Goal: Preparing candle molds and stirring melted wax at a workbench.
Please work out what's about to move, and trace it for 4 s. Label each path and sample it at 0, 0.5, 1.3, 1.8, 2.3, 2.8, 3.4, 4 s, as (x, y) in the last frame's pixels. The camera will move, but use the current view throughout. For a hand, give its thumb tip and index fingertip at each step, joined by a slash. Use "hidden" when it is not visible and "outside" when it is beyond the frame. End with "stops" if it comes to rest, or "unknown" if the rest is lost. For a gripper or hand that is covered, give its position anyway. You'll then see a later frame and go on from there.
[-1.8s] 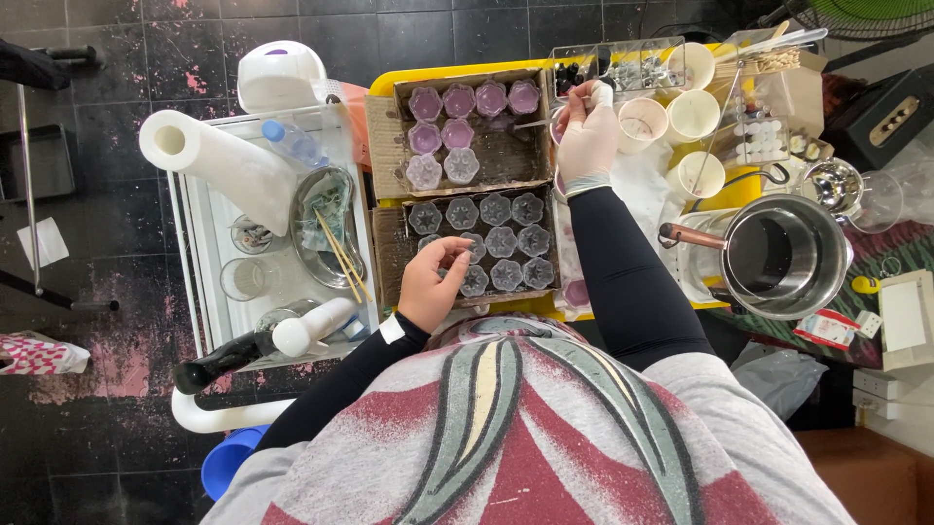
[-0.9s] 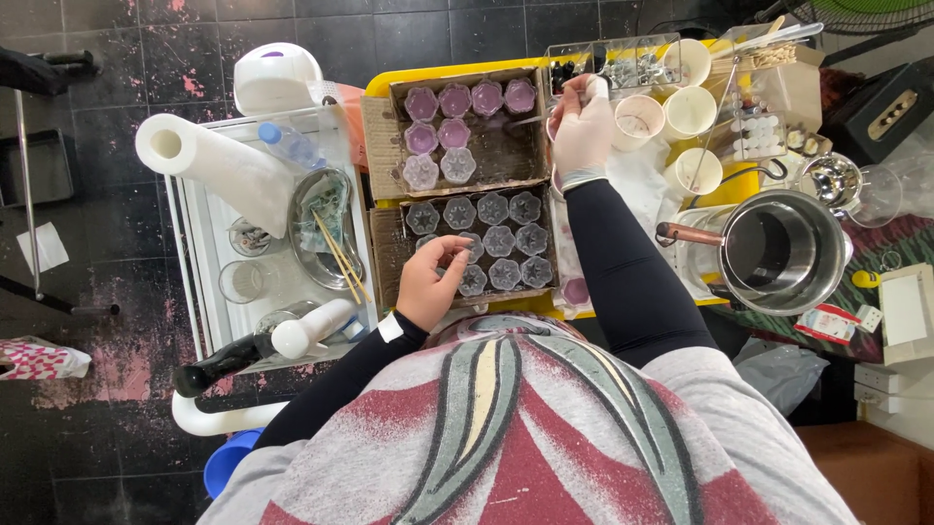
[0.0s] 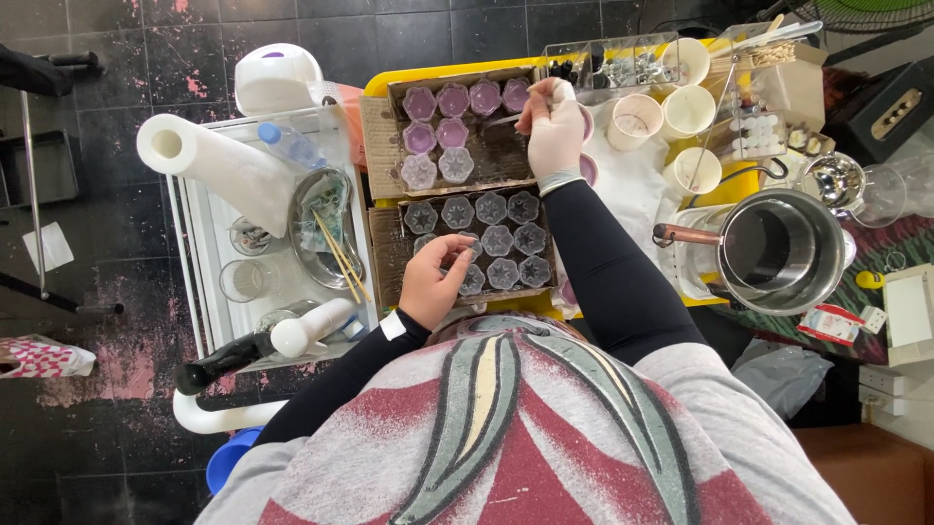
long thin metal spoon: (517, 118) (535, 113) (529, 113) (548, 113) (550, 117) (549, 114) (562, 112) (552, 123)
right hand: (536, 88)/(534, 89) (557, 82)/(553, 84) (554, 83)/(549, 83) (570, 84)/(564, 84) (572, 86)/(568, 88) (572, 83)/(568, 86) (570, 85)/(571, 79) (574, 91)/(562, 95)

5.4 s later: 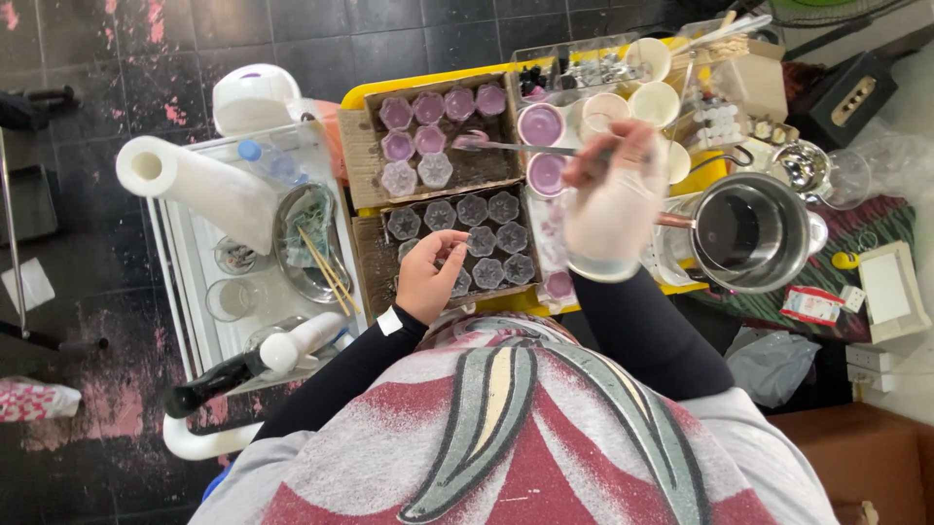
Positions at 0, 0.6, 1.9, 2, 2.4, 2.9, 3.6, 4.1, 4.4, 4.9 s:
long thin metal spoon: (537, 149) (814, 269) (797, 227) (800, 228) (796, 218) (786, 223) (828, 225) (818, 234) (845, 240) (883, 239)
left hand: (463, 249)/(464, 237) (592, 245)/(587, 216) (635, 223)/(631, 204) (633, 222)/(629, 204) (636, 227)/(631, 207) stops
right hand: (649, 133)/(614, 132) (919, 315)/(880, 294) (838, 206)/(811, 205) (845, 205)/(819, 202) (842, 197)/(813, 196) (826, 202)/(802, 199) (893, 225)/(876, 212) (903, 230)/(882, 215) (928, 235)/(906, 220) outside

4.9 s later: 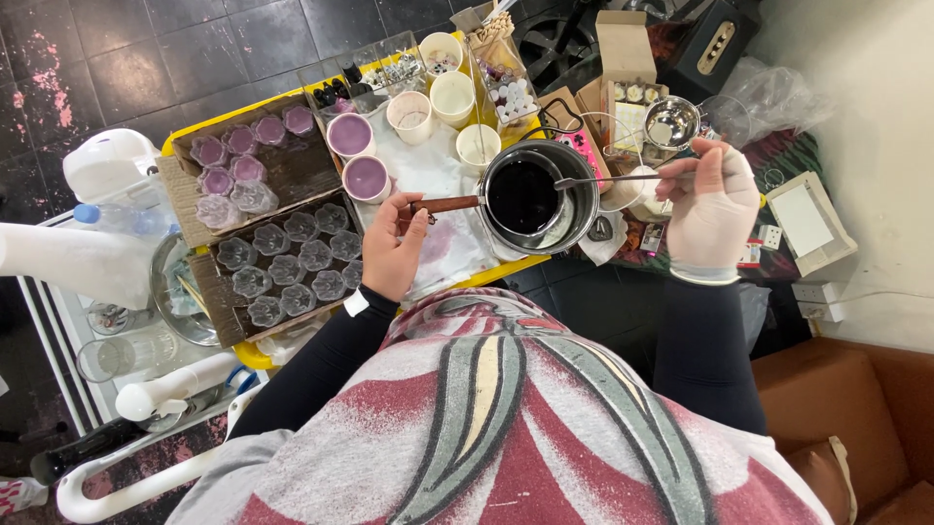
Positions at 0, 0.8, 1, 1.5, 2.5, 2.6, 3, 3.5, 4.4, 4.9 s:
long thin metal spoon: (630, 178) (654, 156) (619, 165) (602, 198) (601, 201) (604, 201) (612, 208) (616, 207) (586, 186) (610, 202)
hexagonal mold with purple wax: (269, 130) (269, 130) (269, 130) (266, 130) (228, 133) stops
hexagonal mold with purple wax: (298, 120) (298, 120) (298, 120) (298, 120) (298, 120) (298, 120) (298, 120) (302, 121) (194, 145) (196, 143)
left hand: (425, 215)/(421, 198) (424, 218)/(421, 201) (427, 228)/(413, 197) (290, 145)/(261, 117) (254, 142)/(203, 118) (255, 141)/(204, 117) (282, 144)/(225, 112) (320, 136)/(284, 107) (221, 152)/(168, 132) (226, 162)/(151, 117)
right hand: (714, 152)/(693, 146) (687, 124)/(707, 98) (676, 143)/(671, 115) (667, 187)/(655, 167) (664, 190)/(654, 173) (667, 192)/(657, 174) (674, 201)/(665, 182) (680, 200)/(671, 184) (651, 199)/(646, 180) (674, 211)/(665, 193)

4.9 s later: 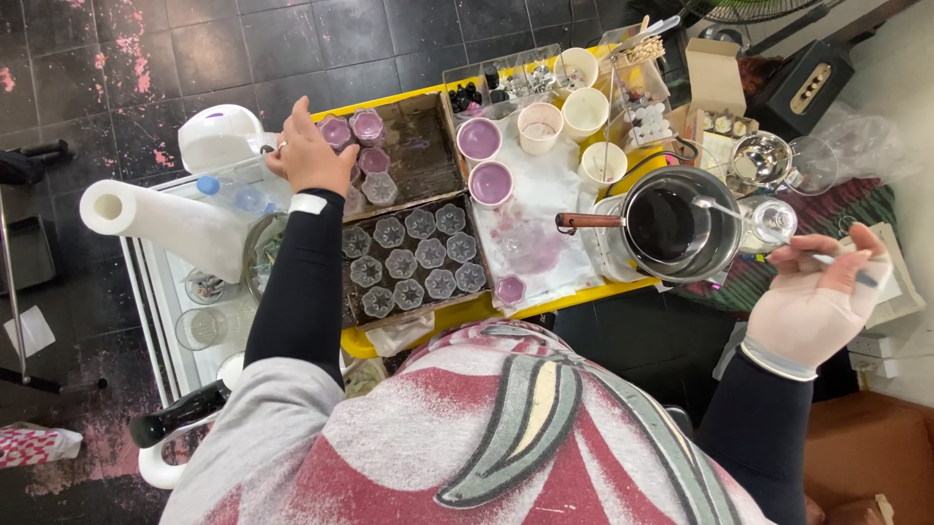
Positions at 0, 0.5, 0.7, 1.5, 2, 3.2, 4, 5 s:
long thin metal spoon: (776, 239) (459, 169) (437, 139) (420, 127) (430, 130) (441, 115) (454, 120) (442, 129)
left hand: (357, 150)/(302, 100) (354, 231)/(297, 199) (351, 240)/(298, 214) (365, 260)/(319, 233) stops
right hand: (861, 258)/(846, 237) (480, 165)/(476, 152) (448, 121)/(442, 114) (424, 105)/(420, 102) (433, 109)/(428, 107) (447, 93)/(441, 91) (462, 101)/(455, 100) (452, 110)/(446, 111)

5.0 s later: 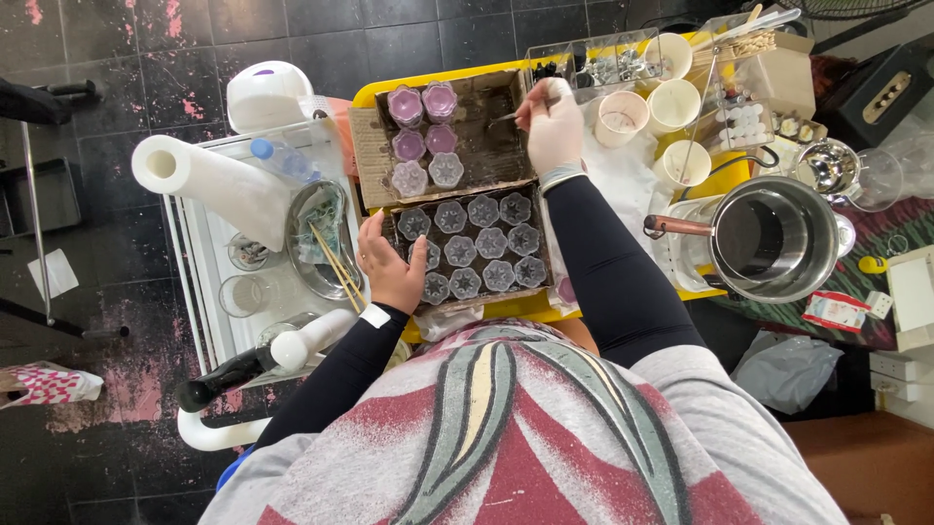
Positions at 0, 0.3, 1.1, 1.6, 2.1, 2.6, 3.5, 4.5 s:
long thin metal spoon: (520, 114) (532, 108) (509, 97) (511, 84) (514, 96) (507, 95) (523, 97) (518, 91)
right hand: (533, 94)/(528, 94) (544, 90)/(541, 90) (524, 75)/(520, 78) (521, 70)/(518, 72) (519, 98)/(509, 98) (502, 98)/(503, 71) (550, 76)/(542, 61) (524, 74)/(525, 49)

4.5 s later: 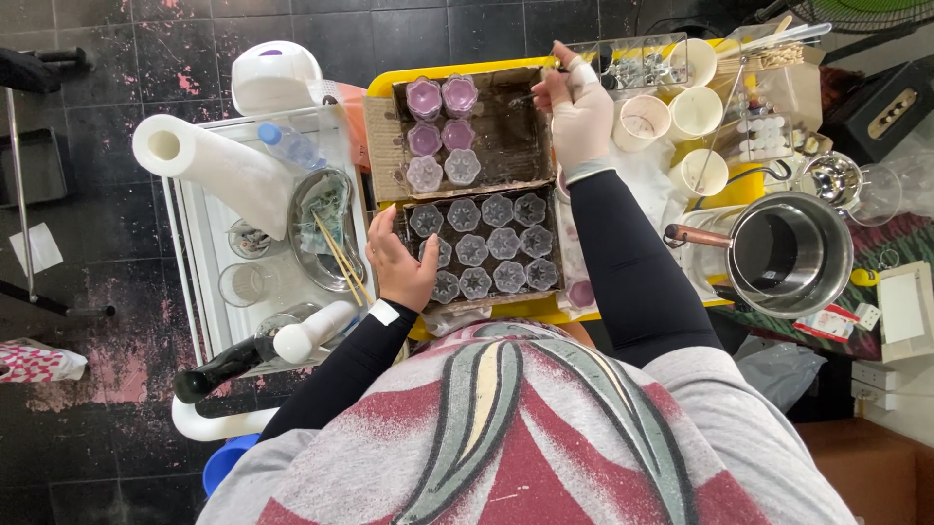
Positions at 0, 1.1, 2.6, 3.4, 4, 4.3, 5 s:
long thin metal spoon: (543, 90) (538, 163) (523, 154) (521, 151) (544, 150) (532, 164) (556, 198)
left hand: (433, 240)/(392, 210) (435, 240)/(392, 209) (481, 230)/(474, 189) (481, 227)/(470, 189) stops
right hand: (551, 73)/(553, 48) (543, 139)/(538, 153) (539, 120)/(527, 118) (527, 125)/(517, 125) (552, 125)/(543, 126) (552, 139)/(543, 136) (573, 201)/(567, 194)

